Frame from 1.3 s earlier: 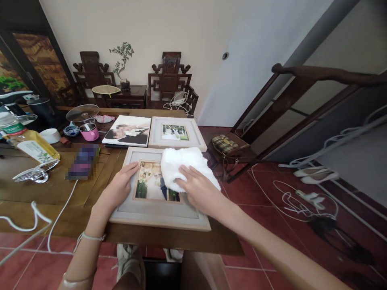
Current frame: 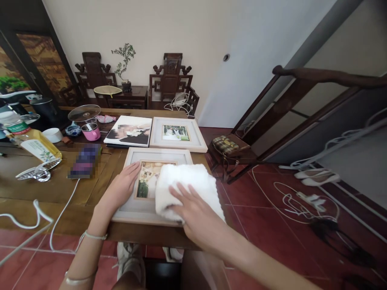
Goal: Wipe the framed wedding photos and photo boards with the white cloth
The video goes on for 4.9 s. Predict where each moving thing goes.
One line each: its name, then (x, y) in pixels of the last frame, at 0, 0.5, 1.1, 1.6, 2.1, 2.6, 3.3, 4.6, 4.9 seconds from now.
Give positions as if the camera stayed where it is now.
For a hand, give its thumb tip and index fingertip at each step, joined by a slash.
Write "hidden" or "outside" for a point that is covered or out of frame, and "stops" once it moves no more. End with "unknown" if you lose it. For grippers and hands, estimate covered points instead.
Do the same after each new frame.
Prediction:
white fluffy cloth: (187, 192) (182, 163) (186, 169) (182, 175) (161, 195) (199, 182) (163, 152) (189, 161) (207, 205)
right hand: (190, 220)/(166, 209) (178, 183)/(164, 175) (188, 191)/(167, 177) (183, 196)/(163, 193) (150, 224)/(138, 216) (211, 207)/(187, 202) (162, 164)/(152, 164) (184, 176)/(172, 171) (209, 228)/(189, 230)

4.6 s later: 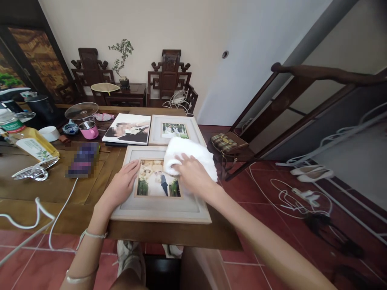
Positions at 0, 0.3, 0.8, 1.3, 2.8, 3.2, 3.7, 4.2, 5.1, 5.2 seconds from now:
white fluffy cloth: (189, 159) (207, 202) (161, 194) (194, 171) (183, 192) (173, 163) (175, 197) (164, 148) (207, 184) (190, 170)
left hand: (137, 174)/(143, 164) (137, 174)/(142, 164) (136, 174)/(142, 164) (136, 174)/(142, 164) (136, 175)/(142, 164) (137, 175)/(143, 165) (137, 175)/(142, 164) (137, 170)/(139, 159) (131, 175)/(141, 164) (129, 177)/(140, 165)
right hand: (183, 174)/(172, 169) (209, 225)/(189, 227) (148, 221)/(139, 214) (201, 191)/(181, 184) (181, 224)/(158, 217) (167, 183)/(152, 174) (175, 225)/(154, 227) (157, 165)/(146, 161) (212, 211)/(189, 211) (210, 188)/(184, 181)

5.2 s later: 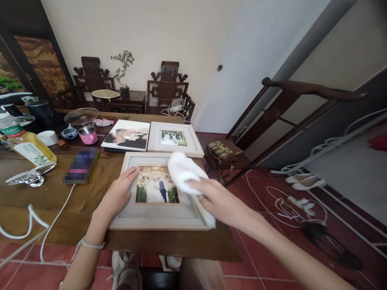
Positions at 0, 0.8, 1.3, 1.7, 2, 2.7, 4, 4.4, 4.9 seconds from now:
white fluffy cloth: (189, 177) (164, 157) (196, 199) (188, 170) (188, 171) (184, 163) (182, 202) (178, 164) (177, 205)
left hand: (127, 183)/(139, 171) (136, 180)/(141, 170) stops
right hand: (208, 195)/(183, 188) (167, 168)/(153, 166) (201, 217)/(181, 214) (188, 188)/(172, 175) (185, 189)/(170, 178) (184, 180)/(169, 168) (185, 235)/(160, 227) (179, 184)/(161, 171) (188, 238)/(154, 232)

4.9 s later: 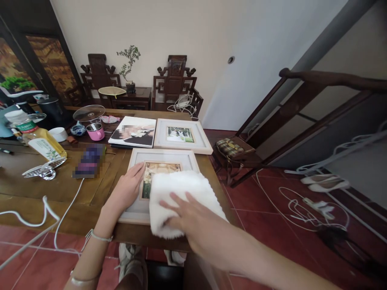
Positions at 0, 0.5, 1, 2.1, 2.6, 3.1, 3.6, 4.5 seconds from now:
white fluffy cloth: (183, 201) (172, 155) (175, 206) (170, 190) (209, 181) (148, 150) (181, 154) (193, 160)
left hand: (142, 177)/(147, 166) (142, 177)/(147, 166) (138, 177)/(147, 166) (142, 174)/(141, 158) (143, 177)/(148, 167) stops
right hand: (194, 234)/(160, 227) (170, 174)/(155, 166) (190, 231)/(159, 236) (174, 217)/(152, 217) (222, 187)/(204, 186) (158, 160)/(140, 156) (192, 167)/(173, 162) (200, 175)/(181, 170)

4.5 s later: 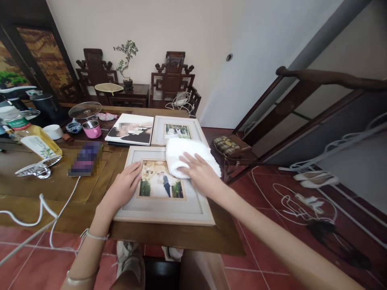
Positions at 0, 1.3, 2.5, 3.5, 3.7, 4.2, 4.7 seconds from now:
white fluffy cloth: (190, 159) (203, 203) (184, 176) (180, 161) (177, 150) (172, 191) (158, 158)
left hand: (140, 176)/(144, 165) (141, 176)/(145, 165) (141, 177)/(145, 165) (141, 176)/(145, 165) (141, 176)/(145, 165) (139, 175)/(144, 165) (141, 172)/(138, 155)
right hand: (197, 173)/(178, 169) (212, 233)/(184, 218) (185, 199)/(163, 186) (183, 181)/(162, 172) (176, 168)/(159, 159) (182, 213)/(154, 214) (155, 179)/(140, 172)

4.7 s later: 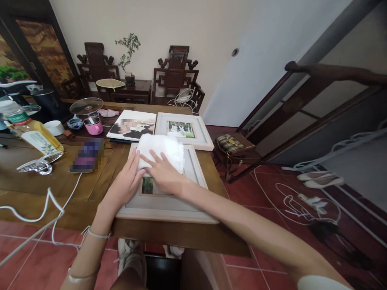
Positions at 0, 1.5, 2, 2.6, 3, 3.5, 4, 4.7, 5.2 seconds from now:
white fluffy cloth: (161, 155) (154, 146) (198, 161) (192, 166) (189, 158) (203, 153) (188, 160) (189, 159) (198, 193)
left hand: (144, 170)/(140, 151) (143, 173)/(148, 164) (143, 173)/(147, 163) (144, 175)/(147, 165) (144, 175)/(147, 164) stops
right hand: (157, 176)/(142, 169) (155, 159)/(143, 156) (209, 175)/(184, 171) (198, 187)/(175, 172) (199, 176)/(173, 162) (233, 177)/(200, 165) (194, 179)/(171, 170) (194, 178)/(171, 164) (193, 226)/(171, 210)

